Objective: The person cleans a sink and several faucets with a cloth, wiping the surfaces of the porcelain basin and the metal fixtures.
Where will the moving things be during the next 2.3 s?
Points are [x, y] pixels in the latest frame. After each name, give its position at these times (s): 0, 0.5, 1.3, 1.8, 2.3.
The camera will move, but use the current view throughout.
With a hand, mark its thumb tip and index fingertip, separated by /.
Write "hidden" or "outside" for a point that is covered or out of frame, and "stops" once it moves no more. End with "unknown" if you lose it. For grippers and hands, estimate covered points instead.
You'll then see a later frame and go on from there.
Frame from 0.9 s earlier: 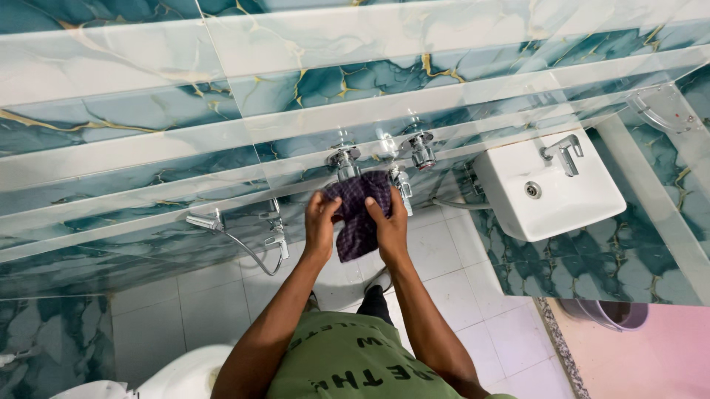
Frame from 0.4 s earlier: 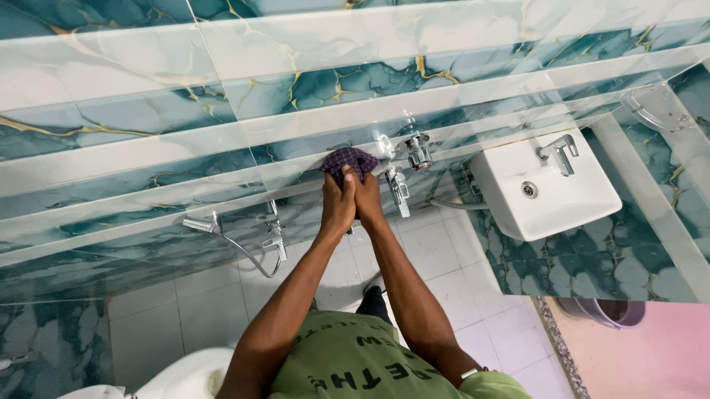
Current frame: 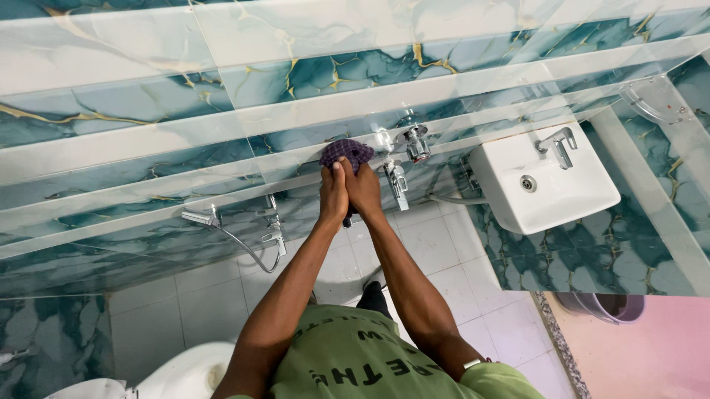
purple checkered cloth: [346, 154] [332, 167] [348, 221] [366, 189] [331, 162]
left hand: [338, 163]/[337, 167] [332, 167]/[355, 165] [341, 205]/[348, 203] [335, 167]/[349, 171] [332, 175]/[356, 162]
right hand: [342, 159]/[349, 177] [330, 184]/[337, 162] [359, 224]/[351, 206] [375, 188]/[378, 172] [326, 188]/[319, 168]

